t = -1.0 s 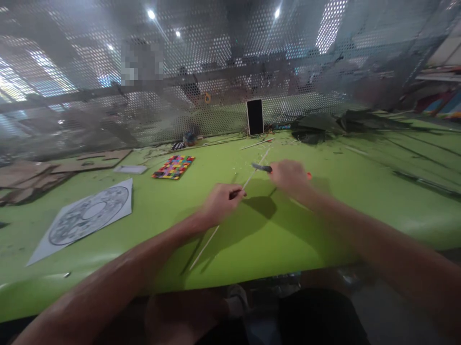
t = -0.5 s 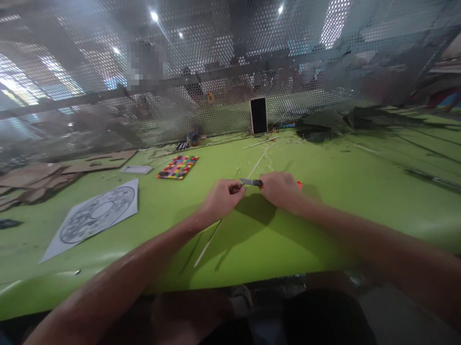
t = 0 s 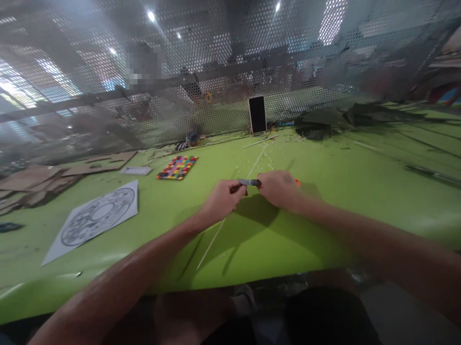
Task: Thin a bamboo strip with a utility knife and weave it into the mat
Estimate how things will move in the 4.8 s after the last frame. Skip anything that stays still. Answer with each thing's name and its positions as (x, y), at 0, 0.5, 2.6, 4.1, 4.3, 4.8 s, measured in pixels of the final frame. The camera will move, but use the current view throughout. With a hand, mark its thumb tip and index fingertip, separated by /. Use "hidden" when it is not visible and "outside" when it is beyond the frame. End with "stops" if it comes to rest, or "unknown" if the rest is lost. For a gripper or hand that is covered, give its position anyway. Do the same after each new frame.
orange utility knife: (266, 183) (266, 183) (275, 172) (279, 170) (279, 170) (283, 166)
left hand: (244, 189)/(245, 197) (244, 188)/(244, 200) (243, 190)/(239, 203) (245, 190)/(241, 202) (244, 191)/(239, 203) (245, 194)/(239, 206)
right hand: (262, 183)/(262, 187) (265, 180)/(263, 186) (268, 173)/(269, 178) (275, 170)/(276, 173) (275, 170)/(276, 172) (279, 167)/(282, 168)

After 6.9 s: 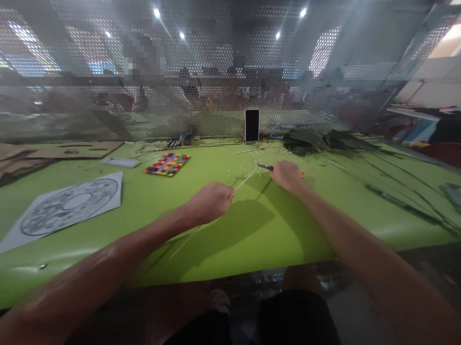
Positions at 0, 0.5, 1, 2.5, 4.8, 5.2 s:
thin bamboo strip: (226, 197) (217, 202) (214, 192) (230, 171) (232, 171) (222, 169)
orange utility knife: (277, 170) (295, 166) (288, 161) (250, 165) hidden (291, 144)
left hand: (231, 195)/(223, 206) (223, 201)/(209, 210) (224, 186)/(217, 200) (237, 165)/(235, 169) (241, 168)/(234, 173) (231, 165)/(223, 170)
right hand: (273, 169)/(275, 171) (286, 163)/(288, 167) (282, 160)/(283, 163) (246, 164)/(247, 168) unknown

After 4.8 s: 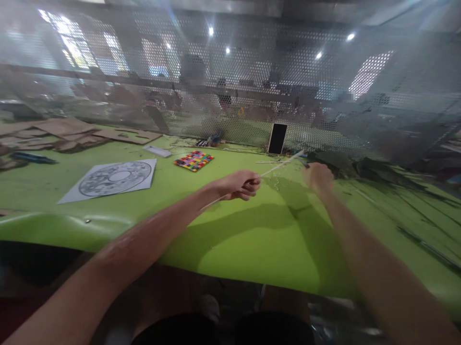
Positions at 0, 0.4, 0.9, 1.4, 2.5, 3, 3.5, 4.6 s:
thin bamboo strip: (251, 180) (241, 176) (244, 180) (245, 182) (249, 188) (235, 201) (238, 189) (252, 179)
orange utility knife: hidden (314, 165) (273, 175) (279, 173) (297, 172) (300, 170) (301, 166) (268, 177)
left hand: (259, 179)/(252, 183) (250, 174)/(243, 177) (254, 175)/(249, 179) (255, 178)/(250, 181) (259, 185)/(254, 187) (240, 200)/(232, 204) (242, 187)/(232, 192) (259, 175)/(256, 180)

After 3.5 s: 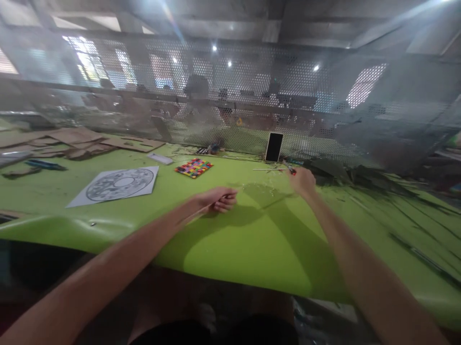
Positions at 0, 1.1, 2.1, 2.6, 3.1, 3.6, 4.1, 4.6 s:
thin bamboo strip: (233, 195) (248, 185) (249, 195) (249, 188) (248, 189) (249, 189) (254, 195) (249, 190)
orange utility knife: (296, 173) (264, 183) (282, 174) (272, 180) (269, 183) (270, 182) (299, 177) (277, 180)
left hand: (238, 192)/(228, 197) (254, 181)/(251, 186) (258, 189)/(255, 192) (255, 185)/(252, 190) (254, 187)/(252, 192) (253, 186)/(250, 190) (258, 192)/(255, 198) (254, 188)/(252, 195)
right hand: (288, 171)/(288, 174) (261, 181)/(262, 187) (278, 174)/(279, 176) (265, 179)/(267, 182) (265, 181)/(267, 185) (266, 180)/(267, 183) (292, 174)/(296, 177) (272, 179)/(273, 180)

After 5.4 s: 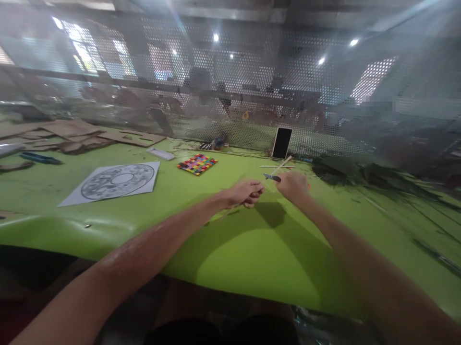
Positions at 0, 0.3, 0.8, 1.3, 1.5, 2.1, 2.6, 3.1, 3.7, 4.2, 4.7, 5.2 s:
orange utility knife: (284, 181) (299, 177) (279, 182) (274, 185) (273, 184) (273, 183) (274, 183) (275, 183) (277, 183) (300, 176) (292, 176) (305, 175)
left hand: (263, 186)/(260, 193) (267, 191)/(262, 198) (264, 186)/(263, 194) (260, 186)/(262, 190) (259, 187)/(260, 190) (259, 186)/(258, 189) (258, 185)/(261, 190) (262, 188)/(267, 195) (263, 187)/(266, 193) (268, 197)/(268, 204) stops
right hand: (278, 179)/(280, 182) (292, 175)/(293, 178) (275, 181)/(276, 185) (271, 182)/(271, 186) (272, 183)/(271, 186) (272, 180)/(271, 184) (273, 180)/(271, 182) unknown

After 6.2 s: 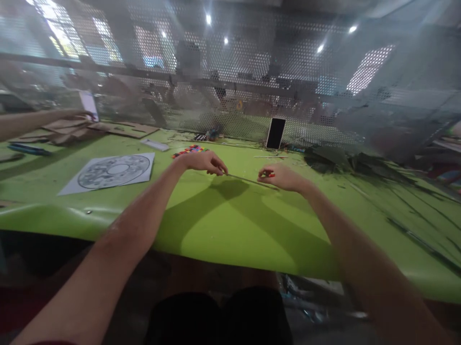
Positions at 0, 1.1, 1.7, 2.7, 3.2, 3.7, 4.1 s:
thin bamboo strip: (228, 174) (220, 184) (218, 184) (220, 184) stops
orange utility knife: (272, 174) (272, 198) (266, 199) (272, 203) (274, 204) (279, 202) (268, 200)
left hand: (222, 176)/(226, 175) (234, 196)/(237, 196) stops
right hand: (254, 181)/(260, 181) (262, 198)/(255, 201) (253, 200)/(249, 203) (260, 204)/(260, 209) (264, 205)/(262, 210) (267, 203)/(267, 207) (253, 199)/(257, 204)

